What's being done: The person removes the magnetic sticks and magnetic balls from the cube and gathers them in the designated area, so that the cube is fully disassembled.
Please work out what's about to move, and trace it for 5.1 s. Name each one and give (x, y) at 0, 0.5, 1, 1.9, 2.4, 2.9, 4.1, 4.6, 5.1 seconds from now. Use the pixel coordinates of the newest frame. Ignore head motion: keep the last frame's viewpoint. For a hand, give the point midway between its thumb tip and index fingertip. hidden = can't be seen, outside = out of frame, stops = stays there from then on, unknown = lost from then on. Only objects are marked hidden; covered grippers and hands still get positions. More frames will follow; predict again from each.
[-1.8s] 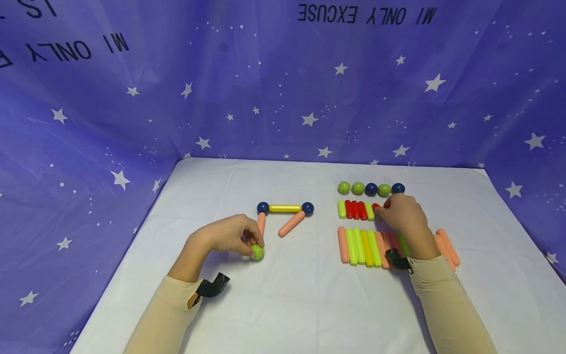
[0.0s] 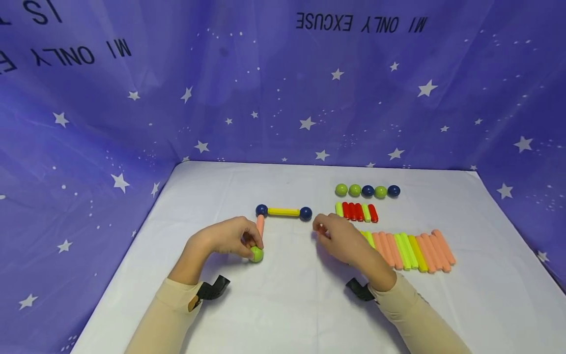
long pink magnetic stick: (321, 229) (426, 224) (449, 247) (455, 250) stops
dark blue magnetic ball: (306, 213) (306, 213) (306, 213) (306, 213) (301, 215) (319, 222) (406, 190) stops
right hand: (316, 234) (417, 215) (441, 232) (359, 220) (298, 220) (314, 223) (405, 193) (399, 188) (288, 217)

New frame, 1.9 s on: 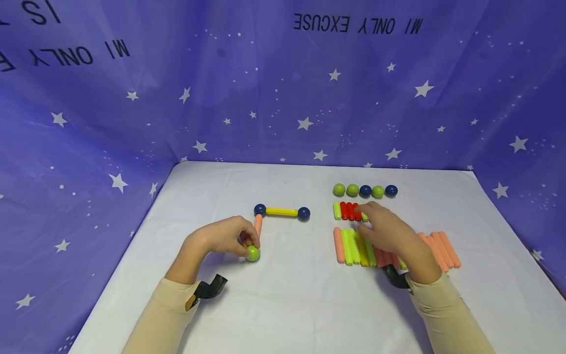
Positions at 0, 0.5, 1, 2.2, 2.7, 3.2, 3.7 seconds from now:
dark blue magnetic ball: (303, 213) (299, 215) (317, 221) (403, 190) stops
right hand: (356, 220) (296, 219) (312, 223) (402, 193) (396, 188) (286, 216) (283, 223)

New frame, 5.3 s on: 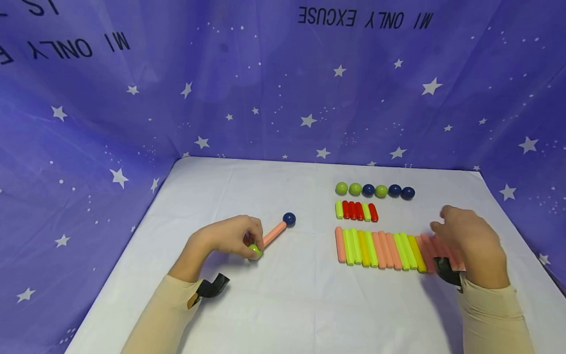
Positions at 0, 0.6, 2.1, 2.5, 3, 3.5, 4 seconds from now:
dark blue magnetic ball: (289, 218) (303, 255) (419, 201) (426, 198) (420, 193) stops
green magnetic ball: (255, 252) (257, 246) (247, 241) (248, 241) (248, 239) (256, 235) (266, 231)
long pink magnetic stick: (273, 234) (282, 251) (271, 248) (272, 248) (271, 249) (269, 256) (276, 255)
left hand: (256, 256) (259, 253) (250, 247) (251, 247) (252, 246) (261, 244) (264, 241)

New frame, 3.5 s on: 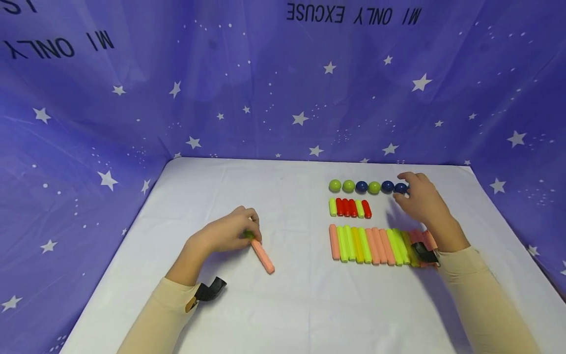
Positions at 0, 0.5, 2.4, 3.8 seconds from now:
green magnetic ball: (249, 235) (259, 231) (432, 190) hidden
long pink magnetic stick: (263, 256) (270, 255) (270, 241) hidden
left hand: (254, 244) (257, 241) (273, 245) unknown
right hand: (396, 187) (317, 217) (432, 192) unknown

